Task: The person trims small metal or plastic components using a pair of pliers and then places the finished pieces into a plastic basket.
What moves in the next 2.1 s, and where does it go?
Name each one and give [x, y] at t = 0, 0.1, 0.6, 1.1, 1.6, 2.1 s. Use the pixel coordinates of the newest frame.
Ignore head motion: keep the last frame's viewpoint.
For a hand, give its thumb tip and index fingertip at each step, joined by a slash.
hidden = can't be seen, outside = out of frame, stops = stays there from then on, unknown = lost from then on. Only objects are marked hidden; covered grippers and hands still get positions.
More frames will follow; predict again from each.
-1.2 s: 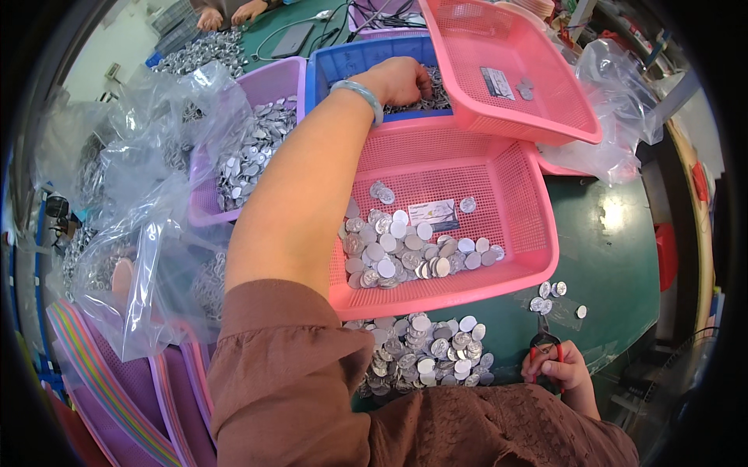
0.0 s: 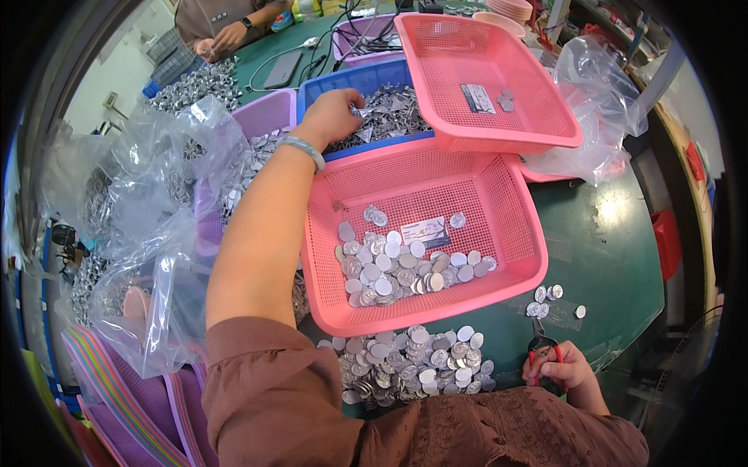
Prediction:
left hand: [359, 125]/[361, 115] [371, 135]/[370, 131] [383, 144]/[385, 139] [375, 130]/[383, 125] [342, 115]/[346, 112] [344, 152]/[340, 145]

